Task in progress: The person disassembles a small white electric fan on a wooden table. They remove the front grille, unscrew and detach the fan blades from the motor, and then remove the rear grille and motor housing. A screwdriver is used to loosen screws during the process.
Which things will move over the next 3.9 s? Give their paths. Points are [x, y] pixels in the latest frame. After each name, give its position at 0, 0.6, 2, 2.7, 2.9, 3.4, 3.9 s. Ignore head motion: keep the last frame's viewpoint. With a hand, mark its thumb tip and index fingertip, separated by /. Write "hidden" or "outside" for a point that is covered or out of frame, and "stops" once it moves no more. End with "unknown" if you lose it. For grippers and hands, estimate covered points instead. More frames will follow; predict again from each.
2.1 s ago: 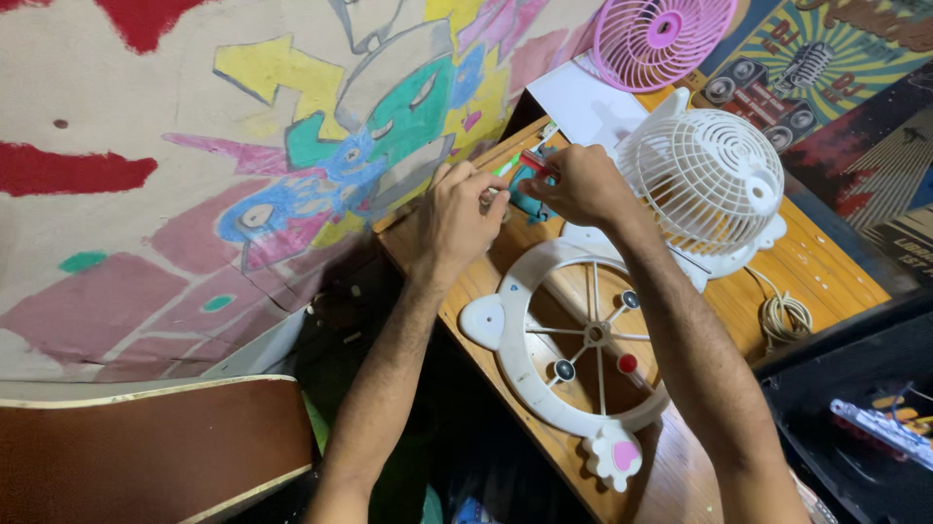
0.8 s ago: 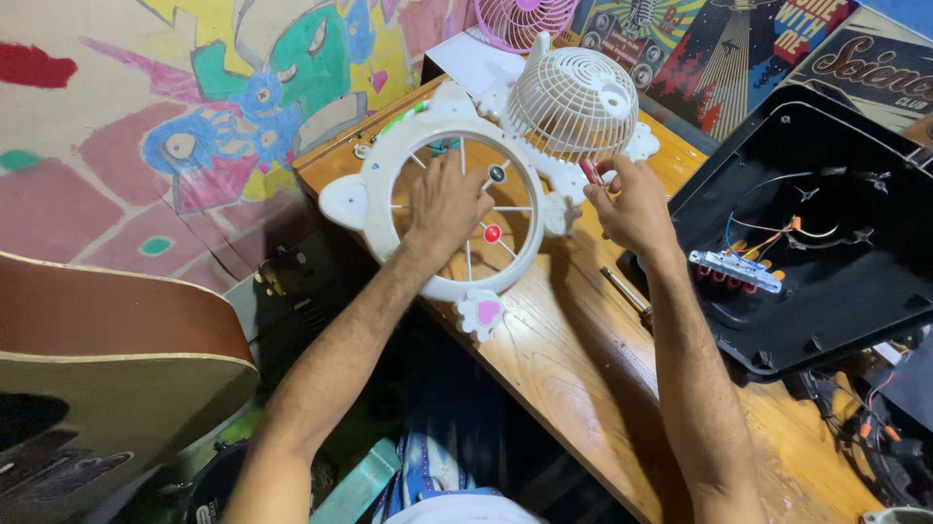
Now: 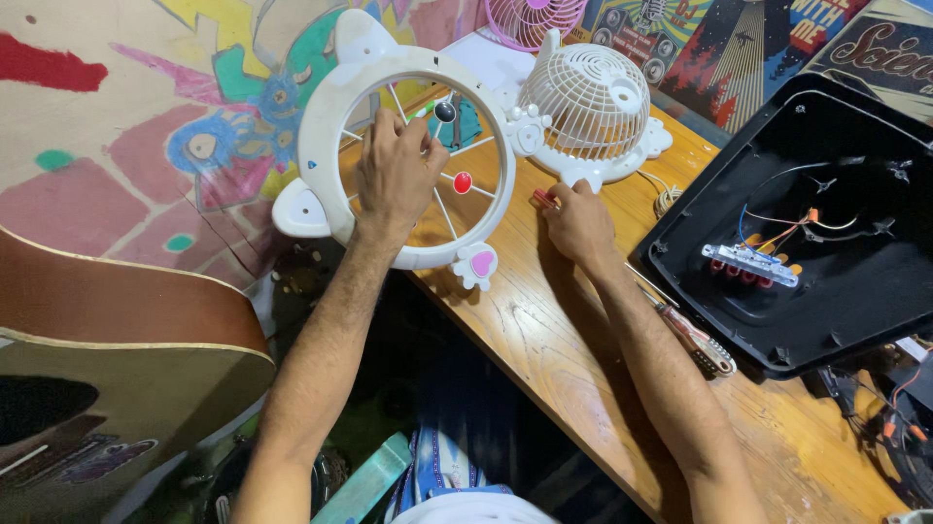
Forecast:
white cat-shaped front fan grille: [415, 157] [429, 156] [559, 65] [609, 20] [619, 8] [578, 21] [646, 37]
long red-handled screwdriver: [557, 208] [555, 208] [568, 246] stops
left hand: [436, 145]/[423, 149] [448, 147]/[435, 149] [546, 59]/[530, 40] [644, 126]/[618, 93] [671, 141]/[623, 79] [571, 109]/[577, 76] [521, 117]/[545, 97]
right hand: [546, 211]/[550, 194] [542, 207]/[545, 199] [626, 129]/[639, 99] [640, 118]/[666, 88] [625, 130]/[658, 102] [593, 157]/[629, 99] [708, 98]/[821, 54]

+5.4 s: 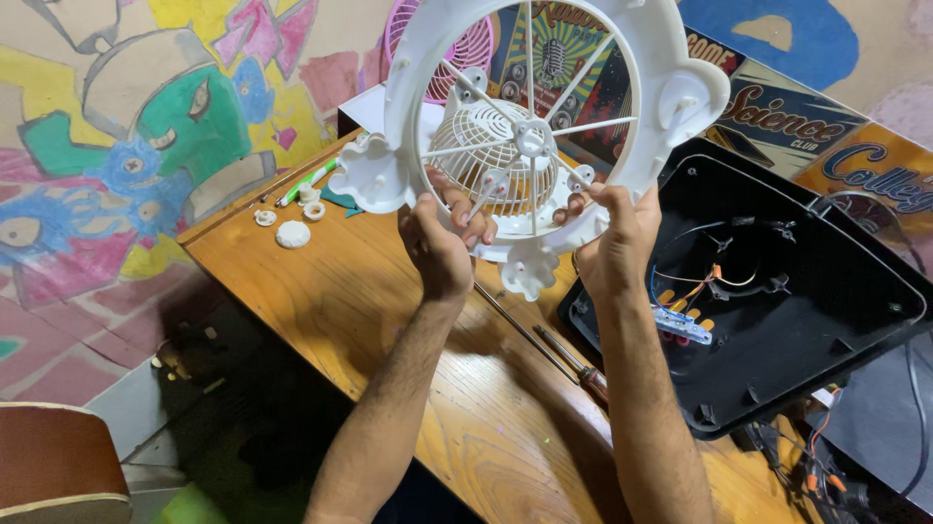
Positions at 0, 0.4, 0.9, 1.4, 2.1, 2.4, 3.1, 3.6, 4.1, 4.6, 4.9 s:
white cat-shaped front fan grille: [532, 140] [532, 141] [537, 142] [549, 132] [538, 144] [530, 155] [521, 161] [514, 165] [504, 160] stops
left hand: [430, 195]/[451, 176] [426, 197]/[448, 180] [431, 203]/[453, 184] [479, 196]/[466, 170] [493, 192]/[455, 148] [496, 204]/[474, 173] [489, 208]/[472, 181] [481, 209]/[467, 190] [480, 200]/[461, 190] stops
right hand: [596, 190]/[620, 152] [590, 181]/[615, 151] [598, 183]/[622, 159] [612, 179]/[658, 150] [617, 175]/[653, 141] [613, 180]/[654, 149] [602, 180]/[636, 155] [595, 184]/[627, 157] [579, 172]/[667, 130] [508, 210]/[513, 194] [498, 213]/[491, 210]

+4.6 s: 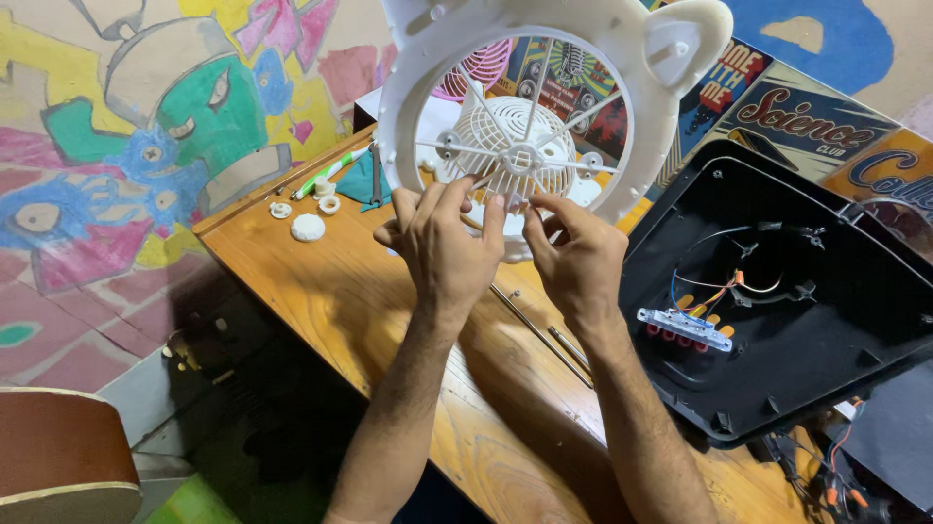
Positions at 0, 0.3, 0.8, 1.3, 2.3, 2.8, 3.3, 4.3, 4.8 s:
white cat-shaped front fan grille: [520, 157] [524, 160] [519, 159] [529, 161] [522, 158] [537, 163] [531, 158] [549, 169] [553, 173]
left hand: [500, 201]/[476, 189] [499, 203]/[478, 189] [497, 201]/[472, 191] [506, 202]/[484, 195] [506, 200]/[482, 190] [515, 203]/[494, 195] [516, 206]/[494, 200] [528, 209]/[506, 198] [530, 210]/[509, 199]
right hand: [527, 211]/[533, 195] [516, 214]/[508, 210] [519, 208]/[504, 221] [525, 207]/[515, 228] [527, 206]/[513, 221] [535, 208]/[523, 205] [584, 180]/[597, 176] [629, 181]/[631, 160] [629, 181]/[637, 164]

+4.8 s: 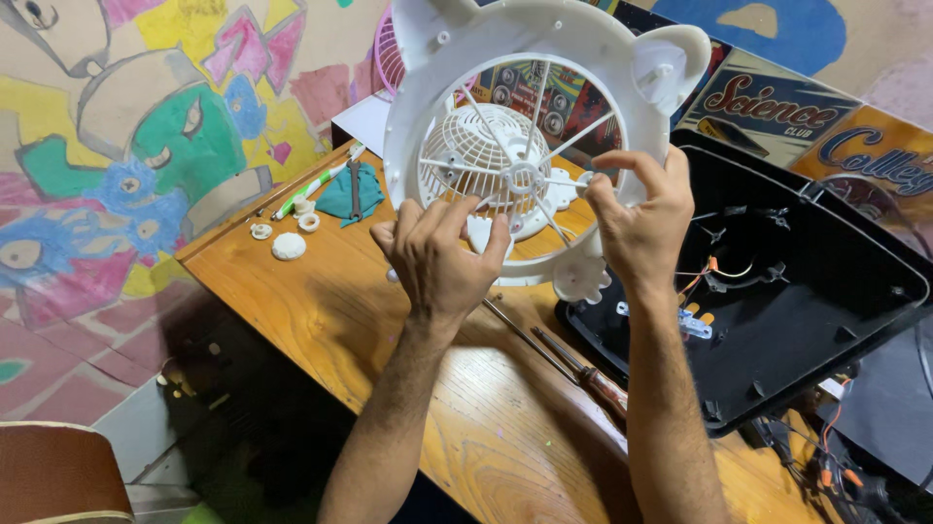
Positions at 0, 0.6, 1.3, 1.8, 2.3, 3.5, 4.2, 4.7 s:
white cat-shaped front fan grille: [522, 178] [509, 171] [614, 176] [628, 182] [598, 188] [587, 194] [584, 197] [573, 198]
left hand: [502, 216]/[481, 206] [496, 218]/[476, 210] [496, 163]/[489, 147] [533, 180]/[536, 144] [511, 190]/[512, 180] [505, 204]/[502, 184] [510, 213]/[503, 187] [501, 211]/[495, 192]
right hand: [597, 180]/[603, 164] [525, 206]/[552, 171] [581, 191]/[607, 166] [597, 203]/[620, 176] [575, 209]/[600, 188] [563, 212]/[583, 186] [559, 216]/[582, 187] [551, 219]/[570, 196]

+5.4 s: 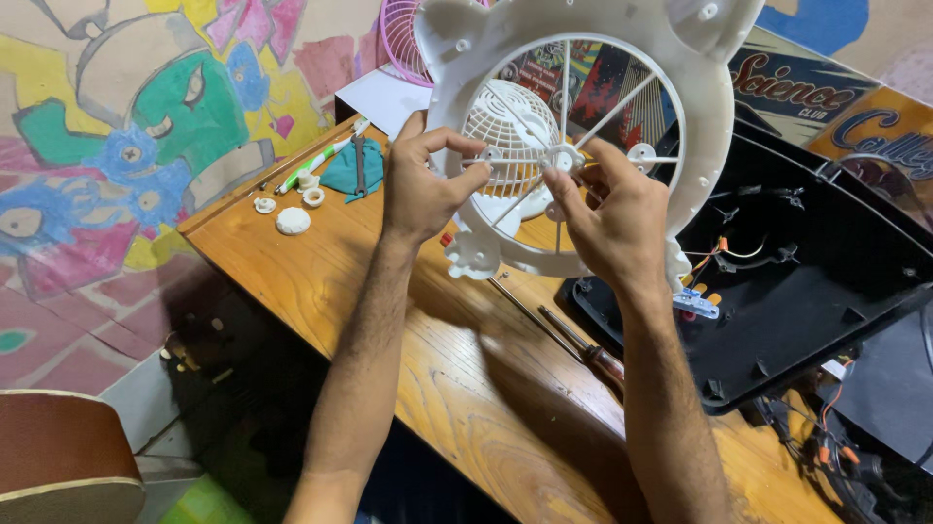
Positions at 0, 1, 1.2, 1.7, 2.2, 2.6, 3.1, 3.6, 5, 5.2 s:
white cat-shaped front fan grille: [563, 160] [469, 186] [461, 187] [421, 210] [422, 241] [417, 260] [413, 270] [417, 280] [439, 302] [439, 302]
dark patterned screwdriver handle: [608, 371] [608, 371] [608, 371] [608, 371] [608, 371] [608, 371] [608, 371] [616, 371] [706, 329] [762, 319]
reversible metal screwdriver shaft: [561, 329] [561, 329] [561, 329] [561, 329] [561, 329] [561, 329] [561, 329] [558, 326] [769, 264] [868, 278]
left hand: [482, 169]/[479, 152] [464, 141]/[468, 63] [452, 125]/[442, 87] [438, 215]/[453, 201] [491, 345]/[466, 295] [483, 353]/[468, 314] [478, 363]/[466, 318] [480, 369]/[467, 330] [728, 318]/[726, 314] [783, 309]/[780, 296]
right hand: [551, 179]/[572, 146] [479, 220]/[486, 192] [481, 221]/[491, 199] [579, 160]/[543, 161] [525, 249]/[525, 206] [510, 269]/[509, 232] [553, 318]/[559, 291] [576, 345]/[591, 343] [744, 290]/[749, 288] [813, 288]/[817, 275]

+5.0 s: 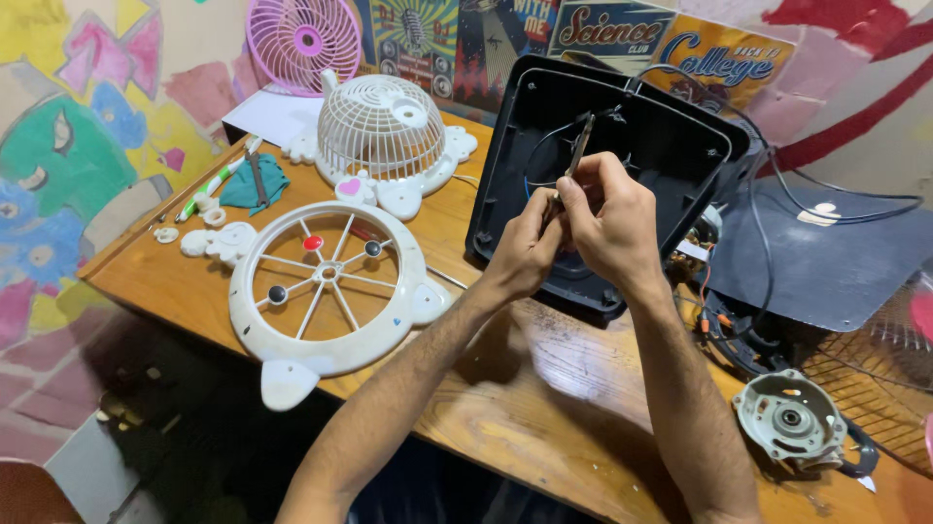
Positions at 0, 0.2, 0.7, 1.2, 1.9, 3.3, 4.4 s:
dark patterned screwdriver handle: [544, 223] [602, 195] [699, 145] [685, 122] [675, 121] [621, 137] [435, 288]
reversible metal screwdriver shaft: [576, 156] [652, 138] [894, 89] [790, 129] [752, 134] [725, 96] [408, 261]
left hand: [565, 212]/[568, 211] [601, 191]/[603, 184] [692, 172]/[682, 165] [688, 170]/[670, 162] [684, 180]/[657, 166] [670, 146]/[641, 149] [373, 265]/[368, 237]
right hand: [566, 184]/[573, 182] [611, 165]/[614, 155] [858, 105]/[845, 93] [770, 159]/[778, 147] [727, 165]/[740, 151] [684, 121]/[663, 129] [442, 266]/[415, 235]

